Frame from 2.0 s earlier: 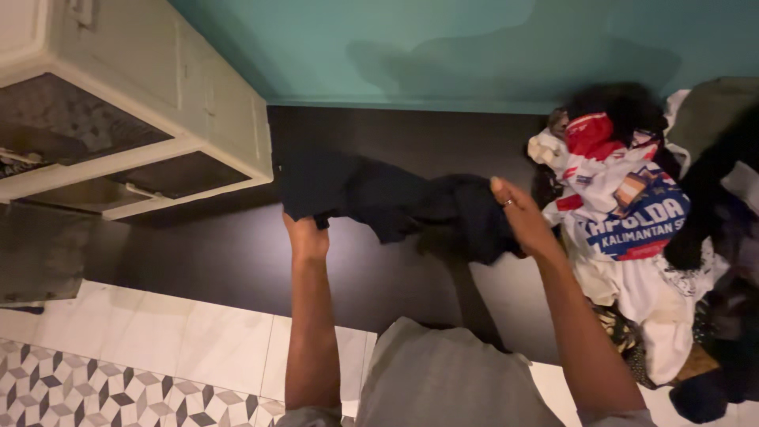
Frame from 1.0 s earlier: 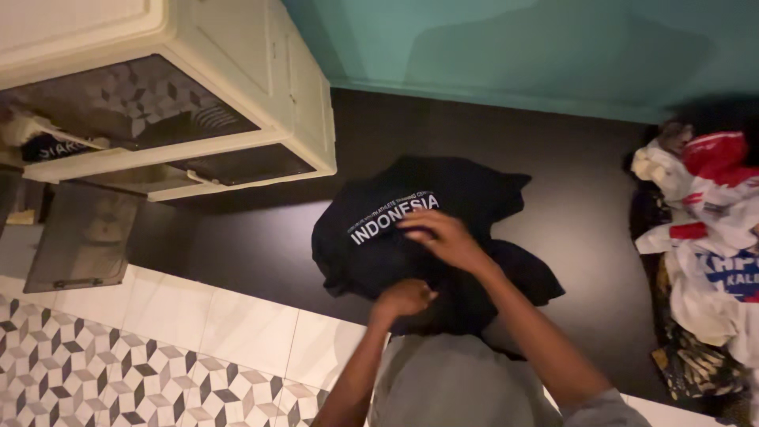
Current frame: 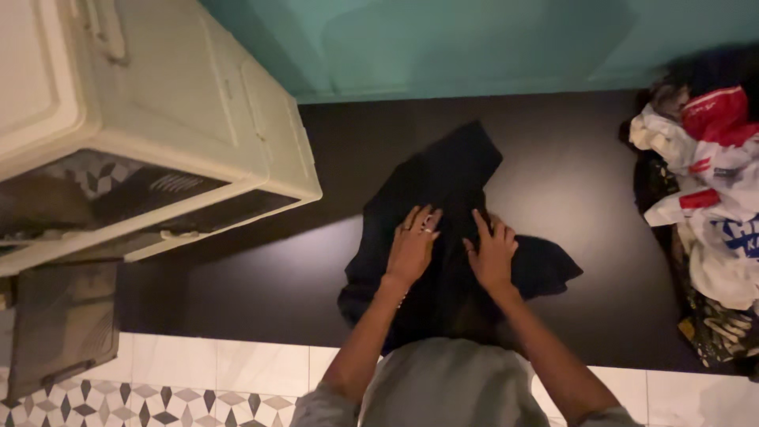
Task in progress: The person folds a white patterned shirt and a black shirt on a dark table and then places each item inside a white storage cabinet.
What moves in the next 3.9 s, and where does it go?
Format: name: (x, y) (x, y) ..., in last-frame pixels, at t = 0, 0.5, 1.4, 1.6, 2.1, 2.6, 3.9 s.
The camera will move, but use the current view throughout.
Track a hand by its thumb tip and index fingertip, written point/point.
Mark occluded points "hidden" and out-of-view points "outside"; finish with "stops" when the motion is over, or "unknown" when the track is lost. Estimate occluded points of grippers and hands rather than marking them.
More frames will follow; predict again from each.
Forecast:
black INDONESIA t-shirt: (445, 251) (432, 255) (419, 255) (419, 256) (423, 256) (448, 237) (472, 188)
left hand: (434, 234)/(437, 213) (403, 207)/(399, 184) (387, 230)/(393, 197) (386, 230)/(392, 197) (384, 232)/(393, 199) (385, 219)/(390, 182) (428, 227)/(417, 202)
right hand: (465, 241)/(478, 209) (494, 287)/(506, 262) (491, 277)/(505, 272) (486, 266)/(498, 246) (495, 276)/(502, 258) (561, 225)/(571, 218) (573, 207)/(606, 197)

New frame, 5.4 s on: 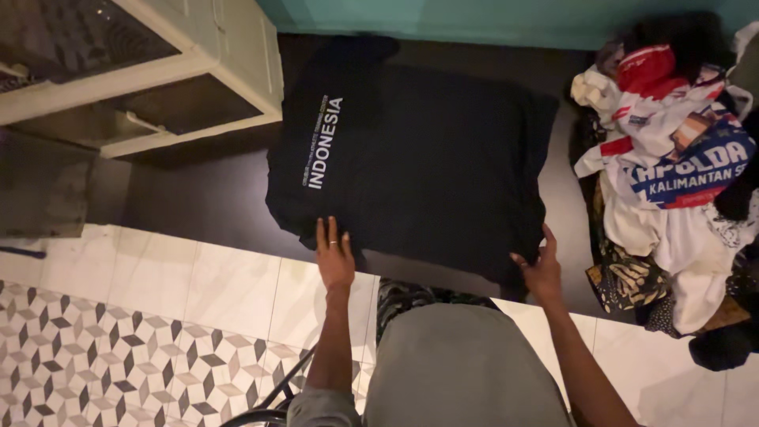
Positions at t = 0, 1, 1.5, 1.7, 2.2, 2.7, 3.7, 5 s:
black INDONESIA t-shirt: (415, 168) (412, 176) (417, 173) (420, 170) (426, 163) (427, 150) (433, 142) (429, 176)
left hand: (345, 236)/(332, 219) (308, 259)/(292, 248) (315, 235)/(291, 224) (331, 216)/(311, 201) (334, 194)/(314, 179) (370, 123)/(356, 99) (413, 176)/(409, 152) (299, 240)/(266, 245)
right hand: (511, 256)/(548, 224) (533, 248)/(532, 228) (552, 160)/(556, 153) (532, 148)/(542, 128) (540, 128)/(563, 104) (460, 143)/(473, 114) (423, 180)/(428, 155) (523, 252)/(540, 233)

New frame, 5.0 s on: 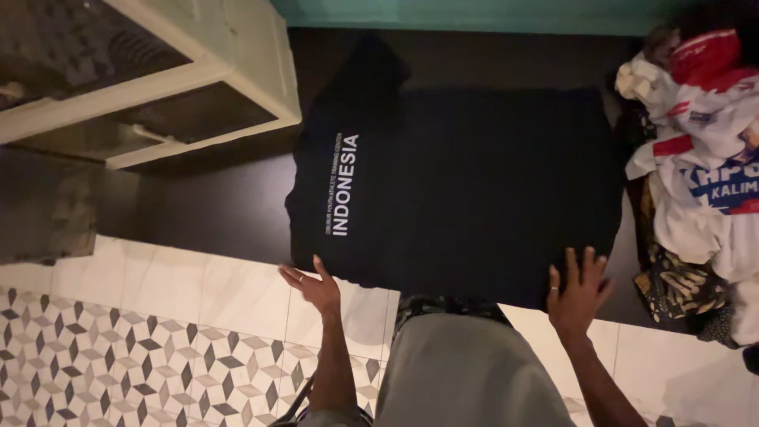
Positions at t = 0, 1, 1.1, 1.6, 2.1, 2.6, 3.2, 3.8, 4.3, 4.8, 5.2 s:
black INDONESIA t-shirt: (453, 190) (451, 190) (450, 190) (456, 186) (458, 170) (454, 171) (452, 175) (455, 177) (452, 178) (456, 179) (454, 171)
left hand: (316, 257)/(282, 262) (334, 288)/(338, 285) (326, 290)/(330, 288) (314, 279)/(311, 274) (309, 187)/(312, 181) (321, 229)/(301, 218) (301, 231)/(295, 219) (449, 244)/(445, 216) (350, 242)/(338, 219) (340, 237)/(323, 217) (330, 224)/(321, 210)
right hand: (553, 271)/(572, 251) (567, 305)/(593, 291) (573, 306)/(598, 295) (583, 316)/(580, 292) (594, 244)/(610, 235) (580, 260)/(607, 246) (585, 258)/(607, 252) (455, 253)/(455, 224) (539, 263)/(556, 235) (507, 258)/(506, 230) (481, 243)/(476, 224)

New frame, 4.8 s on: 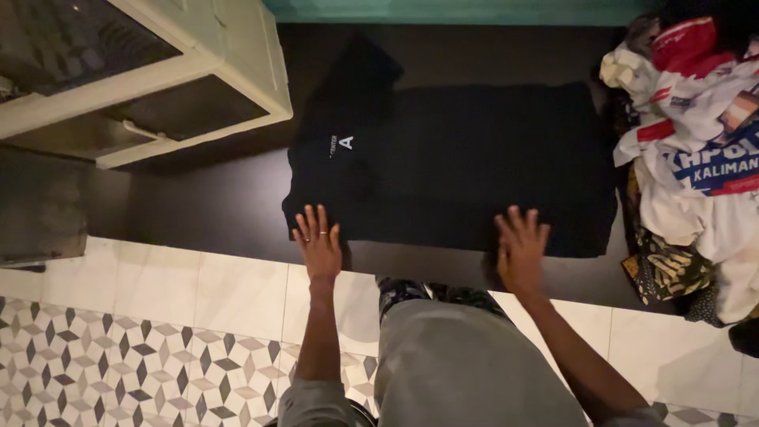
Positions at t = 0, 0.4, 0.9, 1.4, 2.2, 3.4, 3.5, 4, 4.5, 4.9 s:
black INDONESIA t-shirt: (448, 166) (447, 158) (442, 148) (450, 144) (444, 148) (442, 155) (442, 156) (444, 155) (450, 160) (443, 162)
left hand: (335, 226)/(317, 206) (325, 213)/(316, 200) (337, 153)/(329, 131) (330, 161)/(331, 149) (318, 221)/(323, 214) (331, 210)/(329, 183) (330, 210)/(326, 183) (332, 205)/(326, 180) (360, 207)/(352, 181) (360, 207)/(348, 183)
right hand: (500, 242)/(498, 215) (474, 228)/(469, 210) (344, 196)/(361, 172) (372, 177)/(378, 169) (377, 202)/(380, 189) (357, 213)/(363, 187) (357, 214)/(366, 187) (429, 210)/(439, 186) (517, 220)/(532, 197) (542, 217)/(556, 193)

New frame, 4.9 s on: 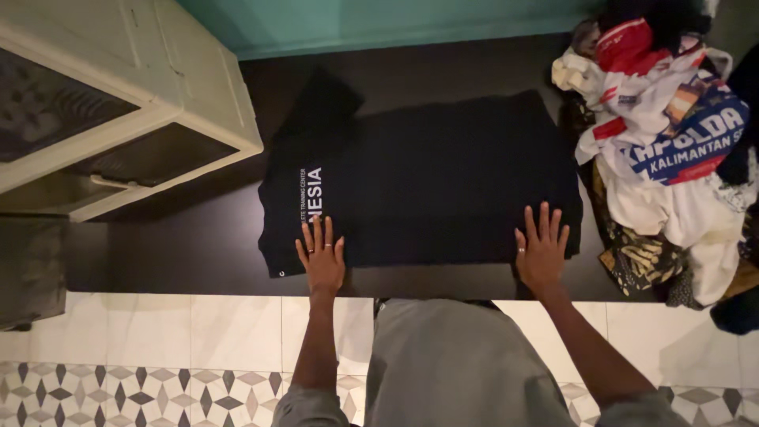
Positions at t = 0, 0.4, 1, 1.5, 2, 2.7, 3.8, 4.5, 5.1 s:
black INDONESIA t-shirt: (417, 187) (428, 193) (434, 183) (436, 179) (440, 186) (428, 212) (427, 221) (439, 217) (443, 217)
left hand: (341, 240)/(327, 218) (344, 227)/(334, 208) (325, 166)/(322, 151) (333, 101)/(343, 84) (314, 125)/(313, 112) (321, 211)/(317, 196) (322, 237)/(319, 225) (281, 183)/(278, 188) (389, 184)/(377, 158)
right hand: (519, 233)/(529, 208) (509, 222)/(512, 201) (528, 161)/(527, 141) (531, 109)/(520, 84) (542, 119)/(539, 105) (550, 165)/(541, 161) (549, 203)/(547, 186) (521, 170)/(527, 146) (429, 183)/(429, 157)

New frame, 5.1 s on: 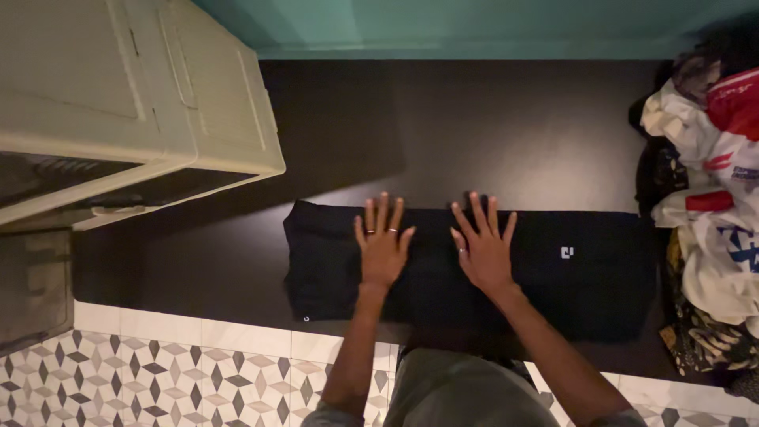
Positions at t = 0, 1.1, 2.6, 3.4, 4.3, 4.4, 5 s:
black INDONESIA t-shirt: (468, 268) (454, 272) (446, 278) (450, 271) (440, 277) (441, 276) (447, 272)
left hand: (413, 228)/(402, 198) (349, 282)/(329, 262) (333, 284)/(334, 274) (316, 239)/(317, 228) (303, 259)/(305, 227) (312, 253)/(311, 226) (335, 252)/(328, 225)
right hand: (458, 232)/(461, 203) (478, 295)/(475, 270) (360, 281)/(351, 269) (372, 235)/(393, 237) (366, 246)/(381, 225) (358, 246)/(362, 225) (403, 263)/(415, 234)

